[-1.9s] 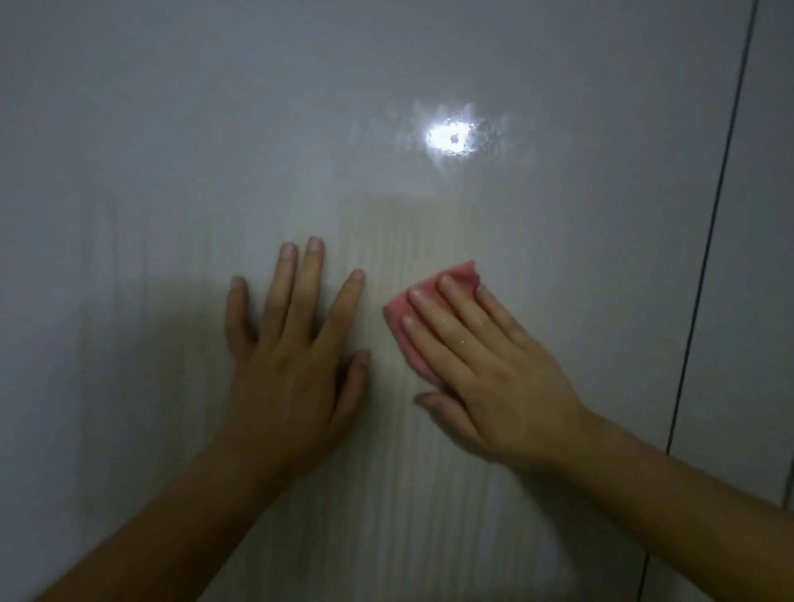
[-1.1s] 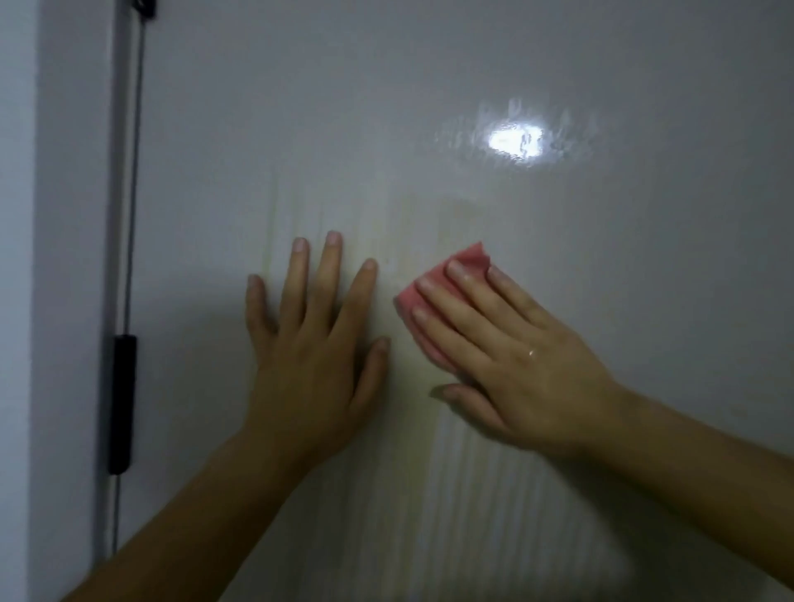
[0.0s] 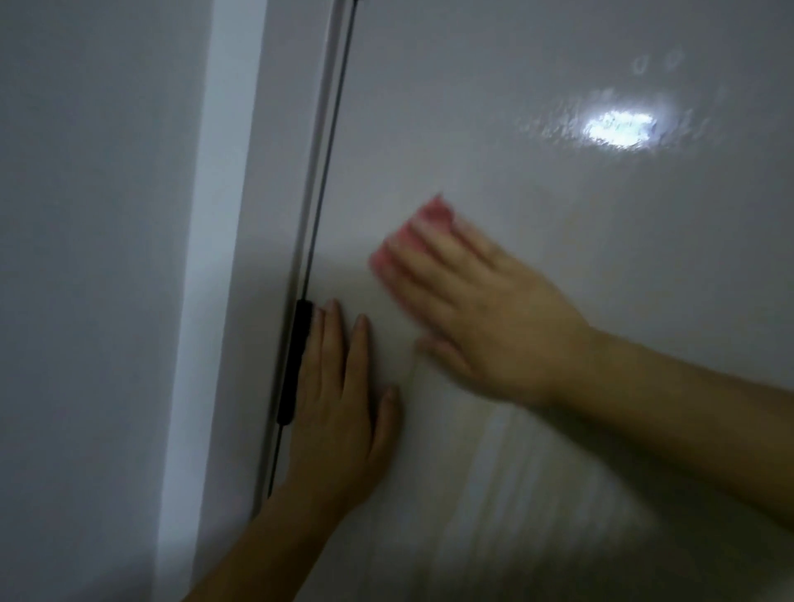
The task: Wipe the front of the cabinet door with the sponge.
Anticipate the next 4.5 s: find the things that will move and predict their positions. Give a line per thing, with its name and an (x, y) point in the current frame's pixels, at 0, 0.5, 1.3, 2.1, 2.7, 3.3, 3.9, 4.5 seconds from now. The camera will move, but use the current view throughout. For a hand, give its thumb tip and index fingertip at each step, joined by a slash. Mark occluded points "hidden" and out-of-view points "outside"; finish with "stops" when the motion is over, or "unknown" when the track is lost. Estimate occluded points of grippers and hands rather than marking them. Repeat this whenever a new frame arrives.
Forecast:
pink sponge: (422, 251) (370, 338) (447, 392) (640, 367) (719, 504) outside outside outside
left hand: (386, 380)/(355, 314) (367, 439)/(328, 380) (369, 448)/(340, 385) (455, 432)/(436, 363) (614, 493)/(625, 417) (789, 554)/outside outside outside
right hand: (419, 330)/(396, 250) (383, 397)/(351, 342) (445, 440)/(429, 374) (601, 417)/(614, 349) (686, 549)/(686, 482) outside outside outside

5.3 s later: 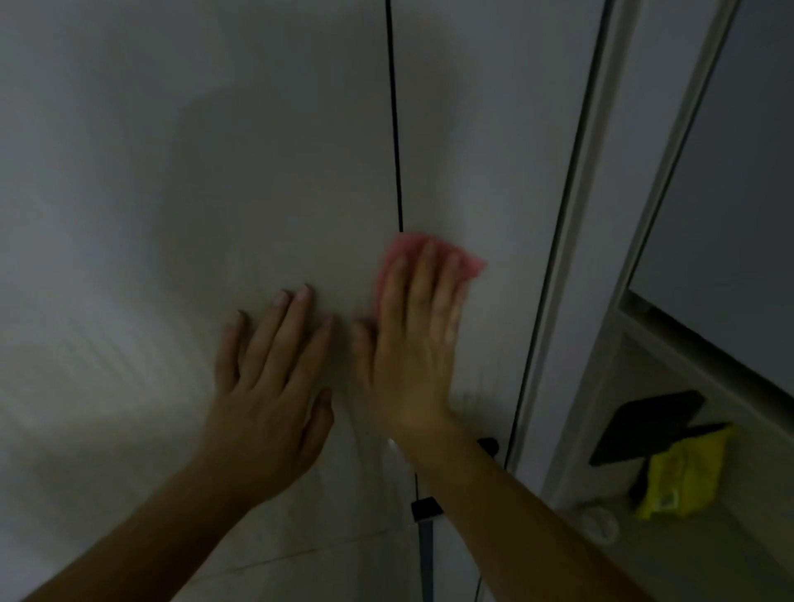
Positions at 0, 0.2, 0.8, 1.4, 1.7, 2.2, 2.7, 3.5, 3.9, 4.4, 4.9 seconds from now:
pink sponge: (423, 276) (417, 367) (443, 385) (337, 286) (227, 310) (66, 243) (33, 346) outside outside outside (9, 325)
left hand: (327, 385)/(319, 313) (320, 400)/(314, 331) (265, 431)/(276, 364) (155, 423)/(146, 345) (76, 414)/(45, 338) (1, 428)/outside outside outside outside outside outside
right hand: (353, 310)/(404, 252) (365, 391)/(406, 340) (402, 380)/(467, 367) (286, 308)/(349, 255) (198, 350)/(195, 277) (34, 301)/(25, 208) (33, 400)/outside outside outside outside (3, 377)/outside

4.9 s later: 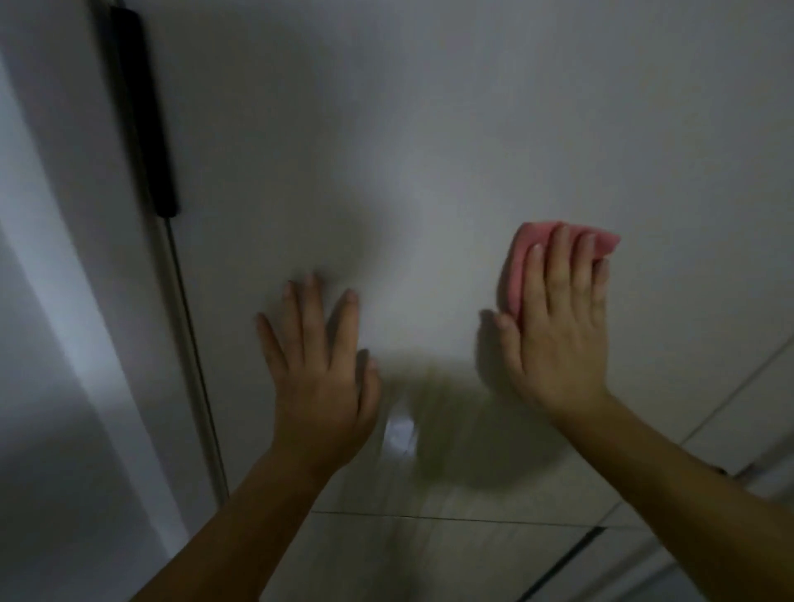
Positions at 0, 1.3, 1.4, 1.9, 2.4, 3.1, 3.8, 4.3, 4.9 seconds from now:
pink sponge: (556, 267) outside (753, 427) (730, 452) (706, 414) (620, 478) (558, 459) (559, 434) (449, 432)
left hand: (365, 353)/(344, 293) (624, 406)/(650, 350) (630, 405)/(655, 351) (598, 437)/(629, 389) (552, 453)/(579, 403) (507, 485)/(532, 437) (496, 479)/(506, 441) (410, 477)/(395, 436) (339, 471)/(311, 434)
right hand: (498, 303)/(547, 240) (756, 379)/outside (729, 420)/(772, 424) (723, 434)/(740, 452) (669, 406)/(720, 409) (584, 473)/(636, 465) (523, 472)/(545, 445) (531, 445)/(550, 417) (439, 459)/(434, 429)

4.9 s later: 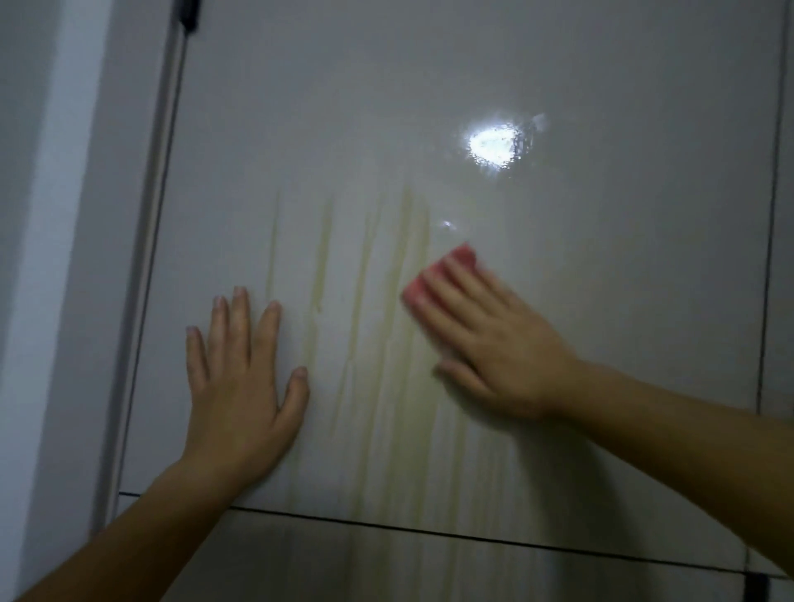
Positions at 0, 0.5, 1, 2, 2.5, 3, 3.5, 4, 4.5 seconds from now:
pink sponge: (445, 288) (345, 239) (268, 159) (212, 373) (205, 448) (347, 353) (378, 215) (441, 398) (477, 514)
left hand: (299, 369)/(270, 303) (274, 377)/(256, 306) (208, 405)/(172, 336) (183, 487)/(159, 420) (152, 533)/(133, 471) (240, 478)/(222, 412) (288, 456)/(270, 394) (325, 457)/(300, 389) (407, 484)/(400, 417)
right hand: (439, 352)/(426, 285) (349, 292)/(322, 235) (260, 209)/(248, 146) (217, 440)/(190, 377) (221, 506)/(182, 453) (343, 402)/(325, 342) (350, 253)/(357, 190) (420, 459)/(412, 386) (484, 575)/(457, 513)

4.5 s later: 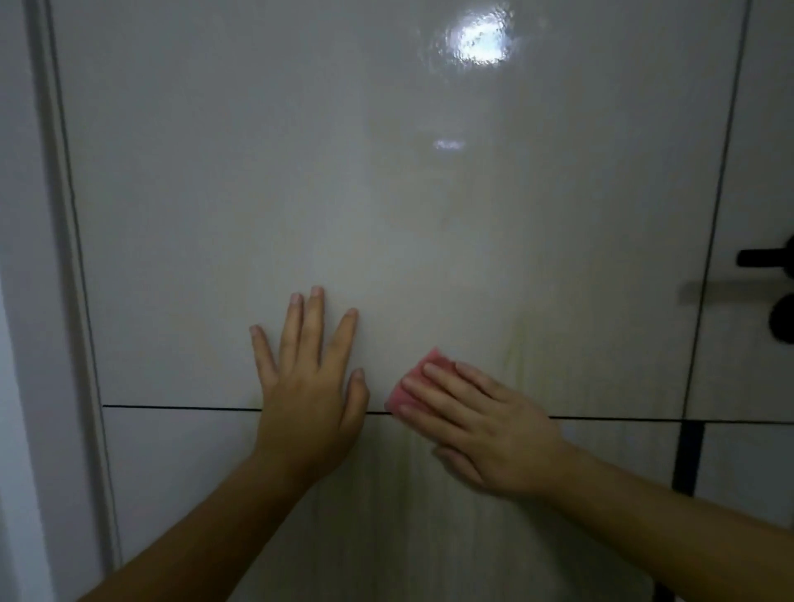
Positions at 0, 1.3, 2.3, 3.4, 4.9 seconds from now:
pink sponge: (427, 391) (626, 335) (723, 314) (633, 386) (676, 541)
left hand: (354, 369)/(346, 312) (490, 365)/(482, 308) (576, 399)/(566, 339) (548, 422)/(541, 359) (567, 543)/(570, 472)
right hand: (436, 441)/(405, 391) (569, 364)/(604, 301) (655, 340)/(715, 283) (608, 426)/(608, 368) (614, 554)/(667, 506)

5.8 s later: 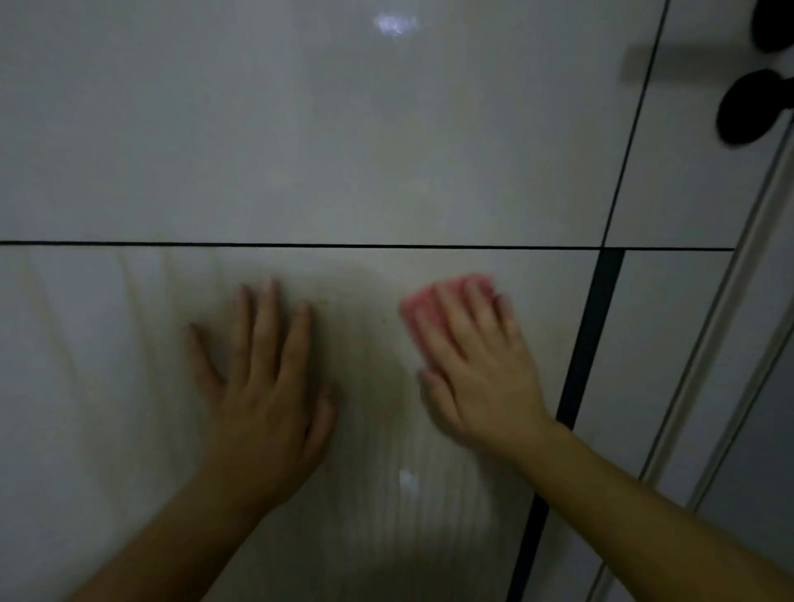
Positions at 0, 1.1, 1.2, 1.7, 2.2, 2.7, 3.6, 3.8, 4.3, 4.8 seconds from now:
pink sponge: (453, 318) (285, 356) (274, 323) (191, 254) (86, 269) (49, 364) outside outside (89, 449) outside
left hand: (324, 381)/(293, 301) (194, 396)/(154, 323) (190, 396)/(150, 323) (169, 411)/(112, 346) (104, 422)/(27, 373) (52, 444)/outside (33, 487)/outside (17, 495)/outside (51, 515)/outside (31, 541)/outside
right hand: (420, 354)/(426, 290) (294, 411)/(251, 357) (277, 370)/(237, 309) (191, 313)/(154, 237) (112, 338)/(40, 262) (91, 414)/(8, 368) outside outside (128, 488)/(45, 458) (16, 519)/outside

